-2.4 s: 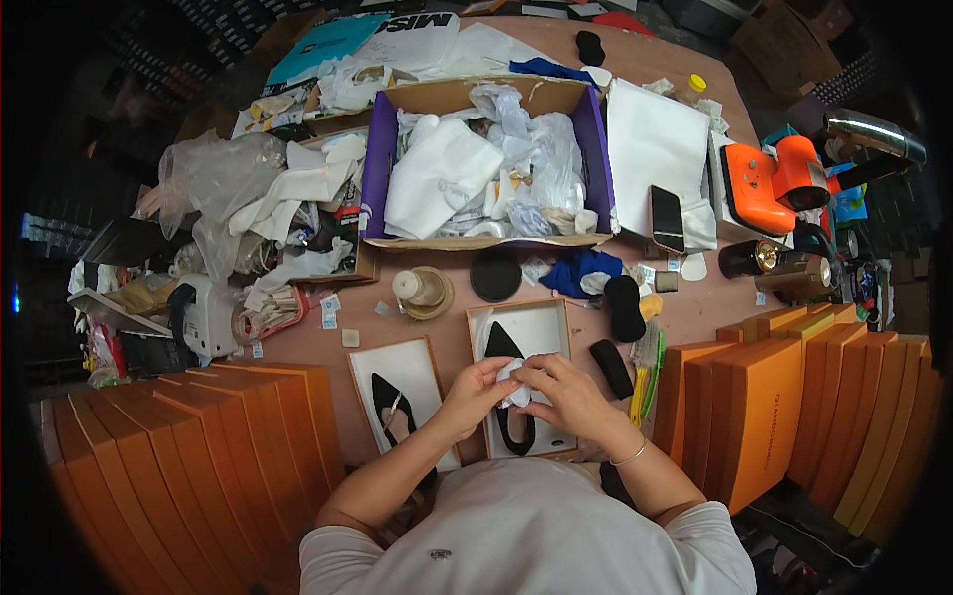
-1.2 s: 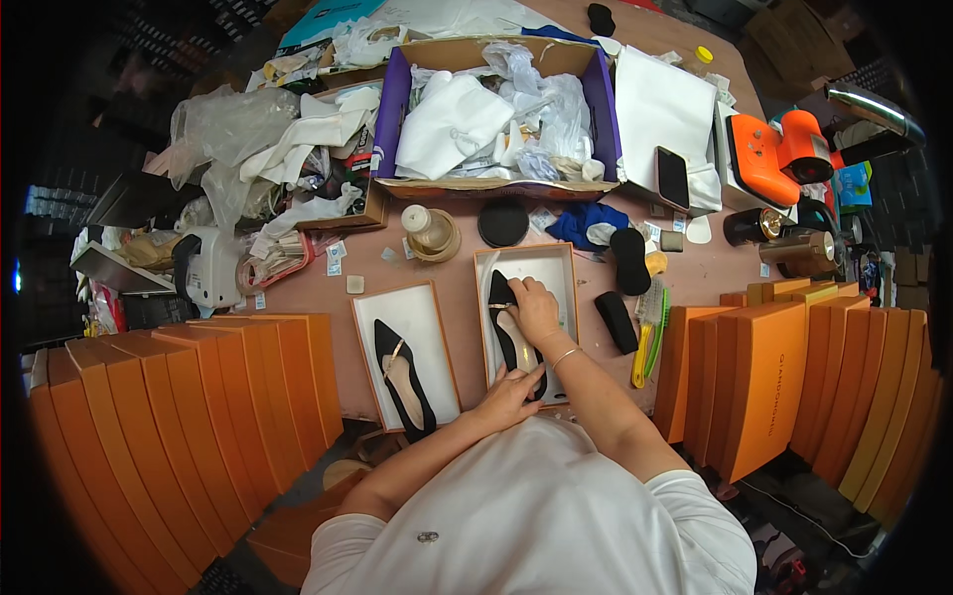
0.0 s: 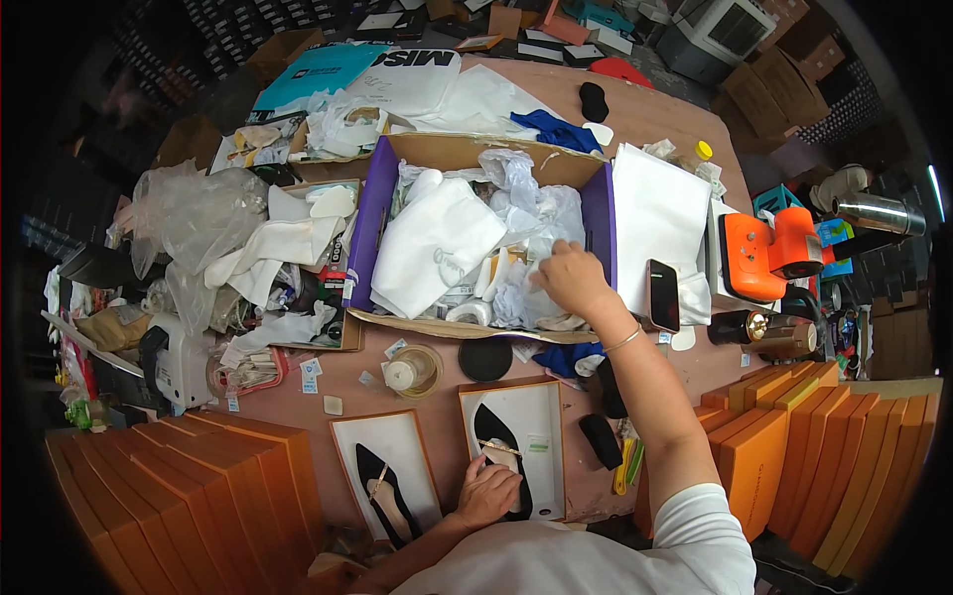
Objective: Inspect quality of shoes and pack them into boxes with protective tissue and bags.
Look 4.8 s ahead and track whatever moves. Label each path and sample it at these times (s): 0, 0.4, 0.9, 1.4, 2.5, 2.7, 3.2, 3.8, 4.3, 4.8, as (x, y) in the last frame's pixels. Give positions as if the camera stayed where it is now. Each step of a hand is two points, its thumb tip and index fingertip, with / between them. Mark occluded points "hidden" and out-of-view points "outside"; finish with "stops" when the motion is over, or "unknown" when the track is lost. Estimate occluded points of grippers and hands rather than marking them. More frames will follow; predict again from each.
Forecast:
black pointed shoe with gold strap: (386, 495) (386, 495) (386, 495) (386, 495) (386, 495) (386, 495) (386, 495) (386, 495) (388, 494) (406, 504)
crumpled white tissue wad: hidden (528, 235) (537, 281) (469, 505) (560, 197) hidden hidden hidden hidden hidden
crumpled white tissue wad: hidden hidden hidden hidden hidden (558, 196) (488, 429) (494, 558) (473, 544) (399, 510)
left hand: (516, 487)/(519, 478) (516, 488)/(519, 479) (519, 490)/(518, 482) (454, 497)/(473, 492) (438, 487)/(441, 480) (438, 480)/(441, 474) (485, 450)/(467, 418) (485, 559)/(492, 541) (406, 517)/(378, 495) (407, 532)/(408, 512)
right hand: (530, 283)/(544, 275) (526, 265)/(528, 236) (534, 294)/(532, 263) (479, 509)/(464, 493) (548, 215)/(540, 208) (550, 213)/(550, 197) (503, 435)/(494, 401) (509, 558)/(507, 556) (471, 551)/(468, 538) (409, 526)/(402, 520)

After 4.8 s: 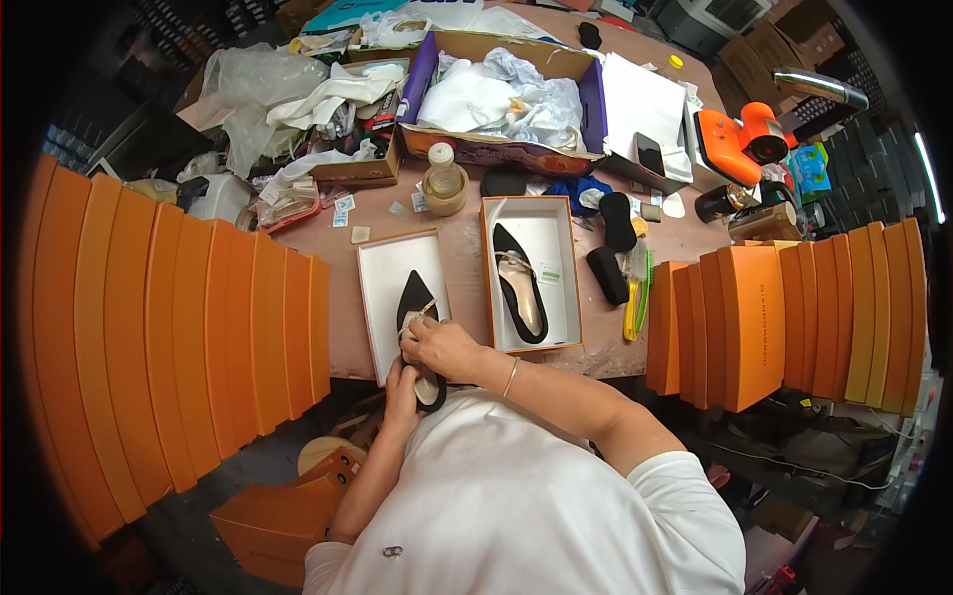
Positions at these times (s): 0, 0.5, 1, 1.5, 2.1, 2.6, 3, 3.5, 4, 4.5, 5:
black pointed shoe with gold strap: (518, 283) (518, 283) (518, 283) (517, 277) (510, 286) (519, 264) (523, 261) (558, 387) (573, 387) (571, 383) (563, 375)
black pointed shoe with gold strap: (418, 330) (441, 342) (401, 294) (392, 304) stops
crumpled white tissue wad: (412, 326) (404, 301) (396, 277) hidden hidden hidden hidden hidden hidden hidden hidden
pink thread snips: hidden hidden hidden hidden (603, 261) (561, 337) (553, 349) (563, 330) (581, 336) (552, 352) (550, 328)
left hand: (416, 366)/(419, 349) (439, 366)/(439, 348) (407, 312)/(390, 300) (534, 323)/(517, 299) (520, 309)/(513, 306) (523, 297)/(513, 282) (502, 286)/(502, 271) (544, 362)/(553, 359) (528, 369)/(538, 357) (522, 352)/(531, 358) (506, 350)/(521, 351)
right hand: (421, 347)/(414, 339) (438, 327)/(433, 309) (555, 248)/(552, 238) (555, 220)/(556, 215) (603, 277)/(600, 264) (579, 331)/(572, 326) (556, 357)/(551, 346) (565, 347)/(568, 326) (582, 352)/(580, 330) (566, 361)/(562, 342) (561, 332)/(559, 315)

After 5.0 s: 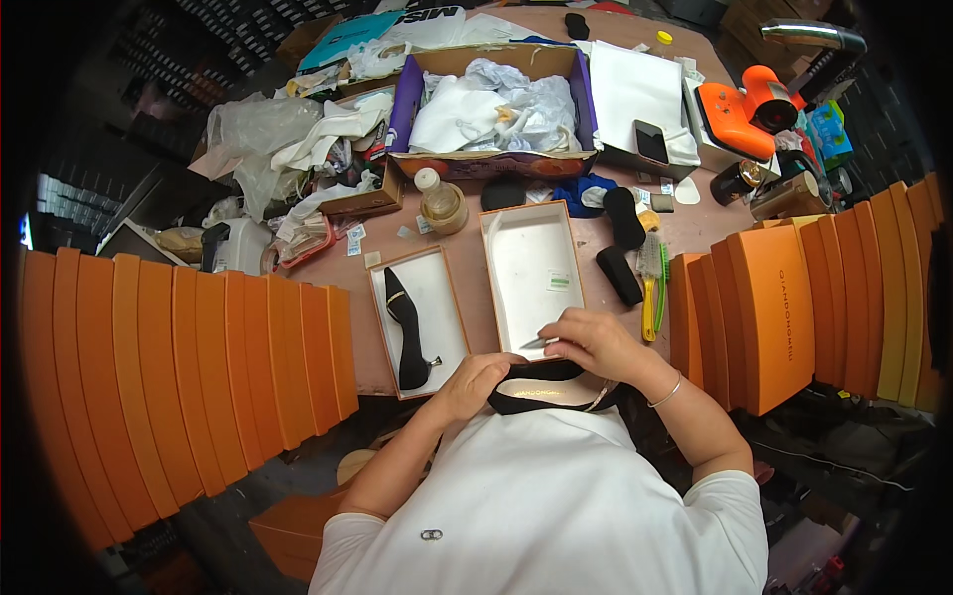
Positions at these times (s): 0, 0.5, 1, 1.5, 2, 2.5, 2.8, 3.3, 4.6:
black pointed shoe with gold strap: (552, 390) (452, 304) (459, 285) (459, 285) (459, 285) (459, 285) (459, 285) (459, 285) (463, 325)
pink thread snips: (542, 342) (611, 287) hidden hidden hidden hidden hidden hidden hidden
white dust bag with logo: (457, 115) (457, 115) (457, 115) (450, 120) (456, 107) (497, 277) (487, 302) (484, 323) (396, 322)
left hand: (501, 366)/(523, 364) (417, 340)/(436, 322) (473, 333)/(457, 313) (453, 327)/(445, 310) (403, 269)/(418, 248) (508, 330)/(511, 316) (411, 329)/(422, 316) (477, 380)/(471, 364) (388, 381)/(387, 367)
right hand: (553, 346)/(551, 329) (607, 295)/(614, 280) (554, 229)/(553, 209) (465, 143)/(466, 141) (510, 146)/(497, 134) (522, 324)/(521, 306) (530, 305)/(525, 299) (464, 341)/(470, 345) (513, 323)/(485, 311)

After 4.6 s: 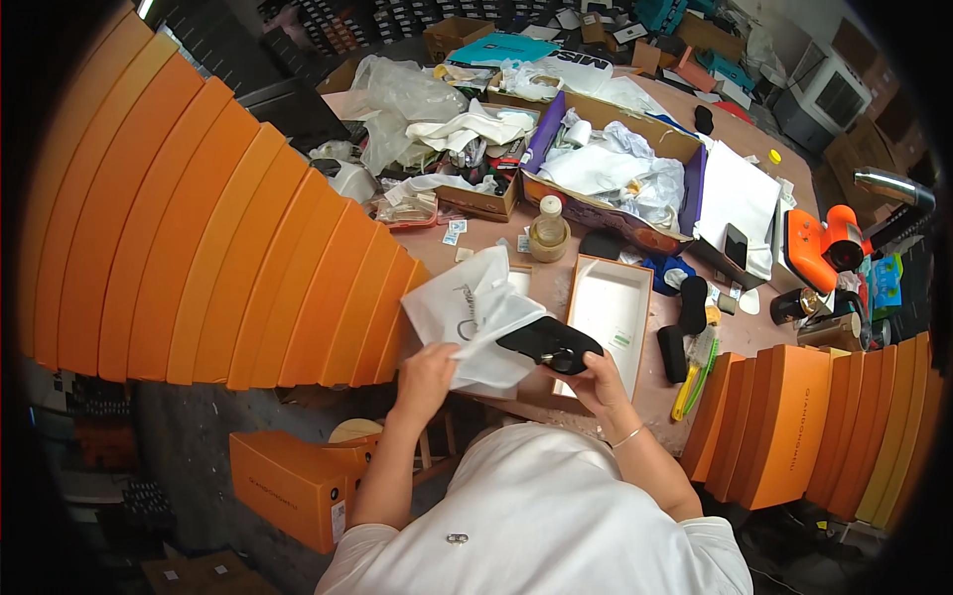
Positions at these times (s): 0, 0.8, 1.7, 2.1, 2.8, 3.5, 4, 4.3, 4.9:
black pointed shoe with gold strap: (539, 341) (595, 366) hidden hidden hidden hidden hidden hidden hidden
white dust bag with logo: (469, 317) (517, 318) (533, 316) (593, 339) (612, 320) stops
white dust bag with logo: (596, 170) (596, 170) (596, 170) (596, 170) (582, 168) (593, 285) (576, 344) (535, 408) (461, 443)
left hand: (450, 363)/(454, 351) (562, 363)/(571, 341) (498, 342)/(482, 287) (582, 308)/(569, 282) (551, 343)/(552, 335) (560, 264)/(578, 265) (542, 359)/(543, 354) (507, 408)/(508, 398) (474, 470)/(464, 441)
right hand: (589, 353)/(563, 336) (635, 384)/(604, 350) (537, 422)/(530, 403) (593, 385)/(619, 339) (604, 189)/(606, 182) (599, 350)/(592, 343) (607, 344)/(606, 325) (550, 399)/(539, 391) (464, 461)/(461, 463)

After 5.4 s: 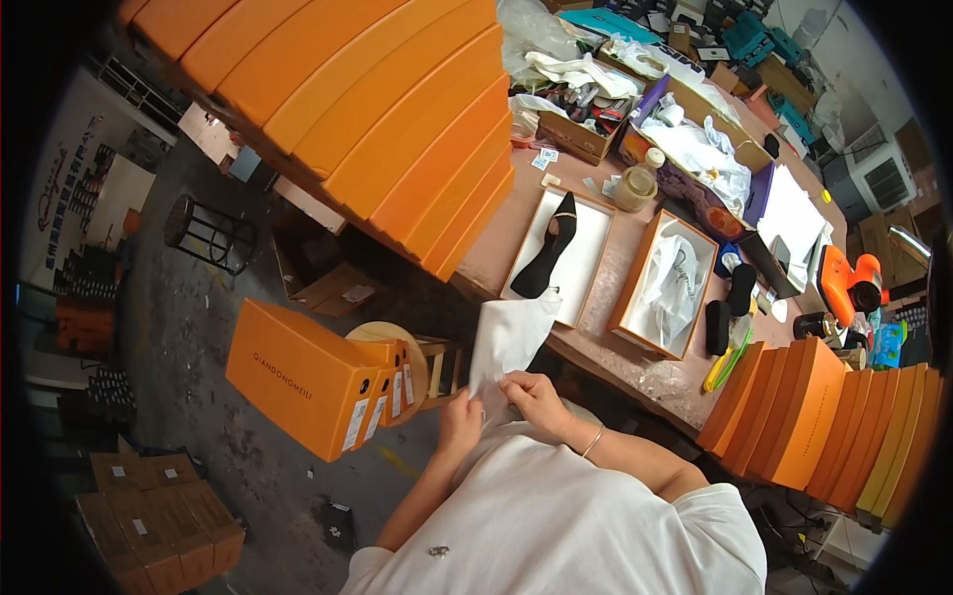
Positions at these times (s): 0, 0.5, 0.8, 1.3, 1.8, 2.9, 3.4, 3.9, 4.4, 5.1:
black pointed shoe with gold strap: (551, 247) (555, 239) (563, 249) (546, 378) (611, 350) hidden hidden hidden hidden hidden
white dust bag with logo: (669, 286) (669, 286) (669, 286) (669, 286) (669, 286) (669, 286) (669, 286) (663, 285) (662, 277) (633, 254)
white dust bag with logo: (506, 344) (476, 385) (481, 405) (483, 331) (561, 291) (655, 243) (681, 326) (665, 367) (628, 323) (622, 325)
orange shoebox base, white inside: (666, 284) (666, 284) (666, 284) (666, 284) (666, 284) (666, 284) (666, 284) (666, 284) (666, 284) (641, 290)
left hand: (477, 400)/(478, 386) (445, 417)/(450, 402) (446, 416)/(444, 407) (498, 372)/(504, 357) (572, 314)/(584, 297) (634, 267)/(624, 264) (645, 350)/(679, 325) (646, 298)/(647, 296) (647, 290)/(645, 287) (604, 316)/(628, 309)
right hand: (502, 384)/(497, 392) (523, 286)/(538, 265) (559, 303)/(572, 269) (563, 392)/(544, 372) (661, 358)/(628, 357) (613, 278)/(625, 263) (694, 340)/(673, 327) (671, 374)/(652, 370) (628, 315)/(635, 302) (639, 299)/(652, 274)

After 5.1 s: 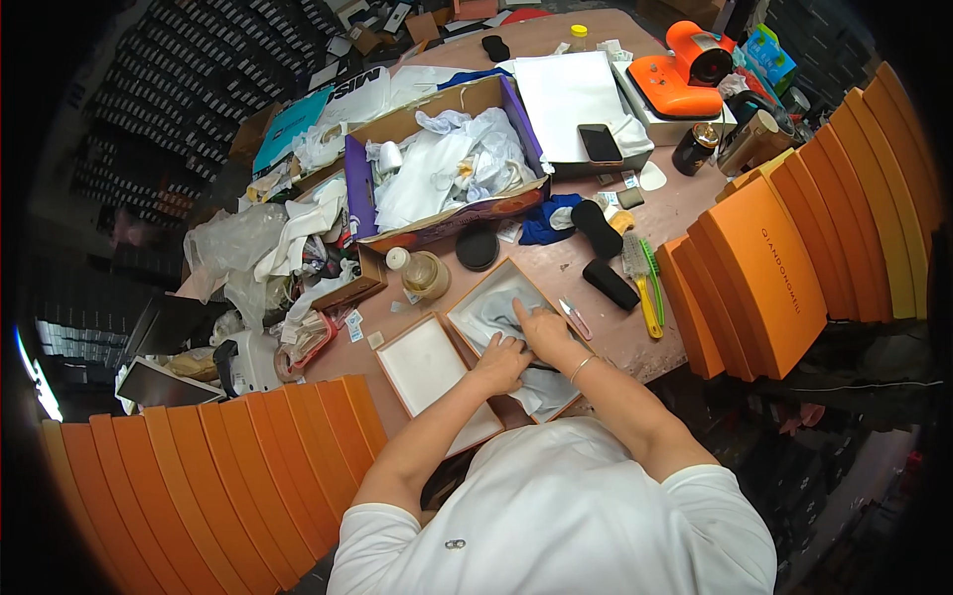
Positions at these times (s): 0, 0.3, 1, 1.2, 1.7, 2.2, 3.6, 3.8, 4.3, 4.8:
white dust bag with logo: (488, 309) (490, 314) (492, 325) (497, 329) (498, 374) hidden hidden hidden hidden hidden
white dust bag with logo: (538, 375) (506, 363) (533, 364) (539, 357) (528, 352) hidden hidden hidden hidden hidden
orange shoebox base, white inside: (520, 341) (507, 352) (522, 350) (527, 349) (513, 357) (512, 361) (679, 504) (686, 513) (690, 497) (685, 492)
orange shoebox lid: (435, 381) (435, 381) (435, 381) (435, 381) (422, 396) (509, 353) (684, 499) (690, 511) (691, 498) (684, 492)
left hand: (518, 385)/(530, 354) (518, 393)/(525, 366) (529, 382)/(544, 376) (532, 377)/(547, 358) (460, 405)/(443, 391) (482, 384)/(466, 376) (642, 476)/(628, 471) (660, 485)/(648, 477) (685, 465)/(677, 460) (710, 446)/(695, 447)
right hand: (529, 341)/(516, 310) (498, 380)/(481, 356) (547, 352)/(534, 324) (552, 348)/(541, 320) (569, 371)/(567, 334) (529, 333)/(532, 320) (683, 522)/(674, 509) (686, 529)/(675, 526) (677, 507)/(671, 513) (702, 515)/(691, 508)

